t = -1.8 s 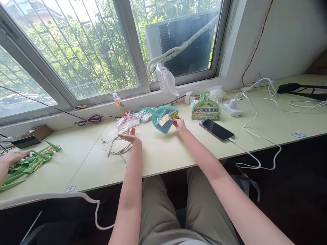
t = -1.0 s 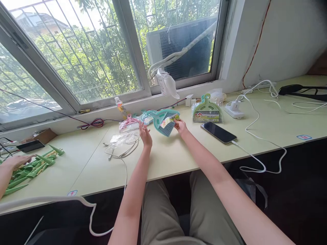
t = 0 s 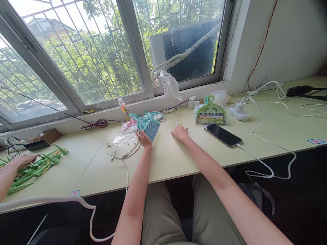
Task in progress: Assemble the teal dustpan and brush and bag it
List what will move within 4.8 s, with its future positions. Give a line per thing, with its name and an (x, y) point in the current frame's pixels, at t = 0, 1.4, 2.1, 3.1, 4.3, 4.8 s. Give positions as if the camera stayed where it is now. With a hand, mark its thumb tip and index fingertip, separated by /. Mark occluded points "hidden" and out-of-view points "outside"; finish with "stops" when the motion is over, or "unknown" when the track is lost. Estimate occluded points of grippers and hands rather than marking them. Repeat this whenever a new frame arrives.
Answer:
teal dustpan: (148, 127) (164, 124) (148, 126) (169, 138) (173, 137) (169, 134)
teal hand brush: (149, 127) (165, 121) (180, 134) (175, 133) (174, 135) (170, 134)
colorful paper label: (179, 127) (186, 124) stops
left hand: (139, 130)/(139, 128) (161, 132)/(159, 127) (138, 132)/(143, 134) (162, 136)/(160, 143) (157, 136)/(162, 137) (163, 129)/(164, 129)
right hand: (174, 129)/(175, 128) (164, 125)/(166, 125) (176, 126)/(177, 126) (173, 126)/(175, 125) (166, 136)/(167, 136) (164, 129)/(163, 128)

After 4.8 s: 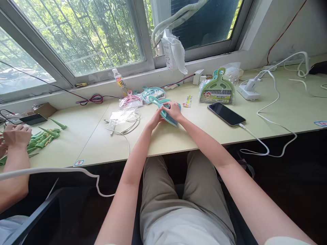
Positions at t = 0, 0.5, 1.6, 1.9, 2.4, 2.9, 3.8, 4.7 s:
teal dustpan: (169, 112) (151, 105) (153, 101) (152, 101) (156, 101) (157, 101) (159, 101) (168, 98)
teal hand brush: (169, 112) (153, 105) (153, 101) (152, 100) (157, 100) (158, 101) (160, 101) (169, 98)
colorful paper label: (188, 101) (177, 102) (159, 100) (158, 100) (162, 101) (164, 102) (166, 102) (172, 98)
left hand: (163, 106)/(164, 107) (153, 110)/(148, 105) (159, 111)/(153, 103) (158, 109)/(153, 102) (160, 110)/(154, 102) (163, 112)/(158, 106) (165, 113)/(155, 102) (141, 112)/(142, 107)
right hand: (164, 106)/(162, 105) (178, 108)/(176, 109) (156, 116)/(156, 107) (156, 115)/(155, 107) (165, 103)/(167, 96) (167, 105)/(167, 103) (166, 103)/(167, 102) (173, 102)/(174, 99)

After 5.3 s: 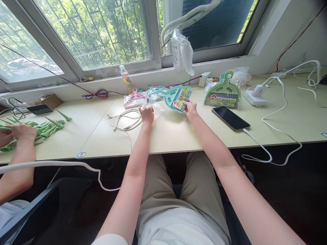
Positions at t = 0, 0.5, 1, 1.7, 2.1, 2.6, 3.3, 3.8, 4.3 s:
teal dustpan: (177, 97) (176, 98) (171, 102) (166, 102) (170, 96) (170, 98) (167, 101) (176, 91) (167, 98)
teal hand brush: (178, 97) (177, 98) (172, 102) (167, 102) (171, 96) (171, 98) (168, 101) (177, 91) (168, 98)
colorful paper label: (181, 99) (180, 99) (176, 100) (171, 102) (175, 98) (175, 97) (172, 101) (181, 92) (173, 100)
clear plastic bag: (155, 109) (160, 112) (148, 107) (148, 96) (147, 96) (147, 97) (154, 97) (160, 85) (154, 91)
left hand: (152, 112)/(157, 112) (159, 115)/(159, 114) (145, 110)/(146, 107) (153, 106)/(154, 104) (139, 104)/(129, 104) (142, 103)/(141, 104) (150, 101)/(146, 102) (140, 97)/(142, 97) (154, 100)/(155, 97)
right hand: (182, 102)/(183, 99) (180, 102)/(182, 100) (179, 104)/(179, 101) (173, 105)/(174, 102) (176, 101)/(178, 99) (175, 99)/(177, 97) (172, 102)/(175, 100) (179, 94)/(181, 94) (173, 102)/(175, 99)

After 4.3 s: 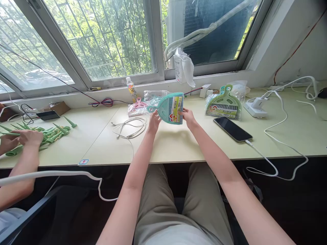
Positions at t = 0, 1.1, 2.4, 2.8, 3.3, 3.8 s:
teal dustpan: (170, 108) (169, 107) (172, 107) (174, 106) (174, 106) (177, 104)
teal hand brush: (171, 108) (170, 108) (172, 108) (174, 107) (175, 106) (178, 105)
clear plastic bag: (158, 102) (164, 102) (169, 104) (172, 103) (174, 102) (178, 102)
left hand: (158, 110)/(159, 107) (169, 116)/(167, 111) (170, 115)/(173, 114) (175, 119)/(161, 109) (170, 113)/(161, 108) (170, 114)/(174, 114)

